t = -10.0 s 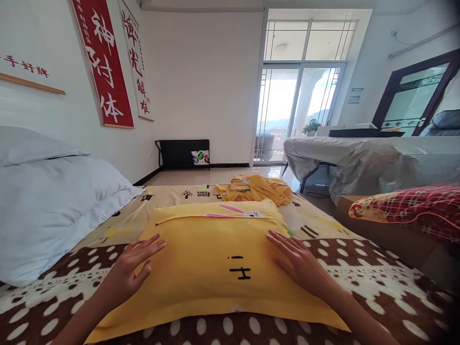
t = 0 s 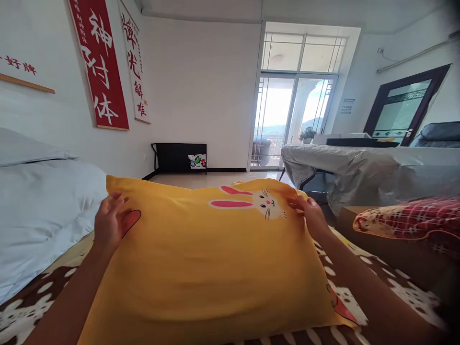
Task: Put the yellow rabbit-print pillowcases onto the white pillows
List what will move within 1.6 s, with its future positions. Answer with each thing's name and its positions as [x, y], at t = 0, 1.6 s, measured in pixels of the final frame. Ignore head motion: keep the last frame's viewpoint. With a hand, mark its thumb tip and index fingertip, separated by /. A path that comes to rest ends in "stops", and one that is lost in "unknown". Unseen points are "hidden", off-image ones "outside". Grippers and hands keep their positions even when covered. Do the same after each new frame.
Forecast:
left hand: [127, 201]/[125, 195] [164, 275]/[162, 246]
right hand: [291, 200]/[289, 200] [290, 269]/[289, 245]

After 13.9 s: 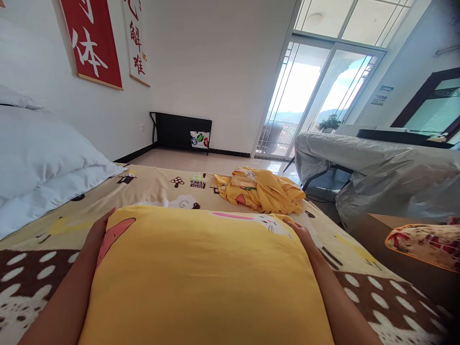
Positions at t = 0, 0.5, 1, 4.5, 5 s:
pillow in yellow rabbit-print pillowcase: [206, 276] [206, 276] [206, 275] [207, 262] [207, 262]
left hand: [123, 212]/[131, 215] [124, 212]/[133, 215] [113, 211]/[110, 219] [146, 208]/[139, 221] [145, 208]/[139, 221]

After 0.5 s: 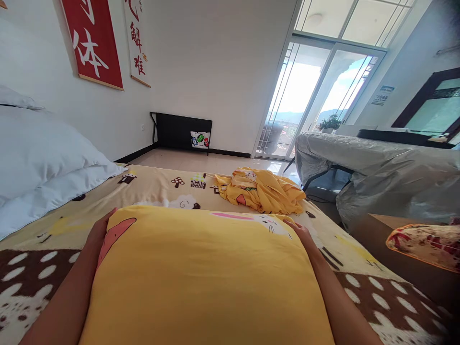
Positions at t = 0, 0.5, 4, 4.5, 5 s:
pillow in yellow rabbit-print pillowcase: [206, 276] [206, 275] [207, 262] stops
left hand: [124, 212]/[133, 215] [114, 211]/[111, 219] [146, 208]/[140, 221] stops

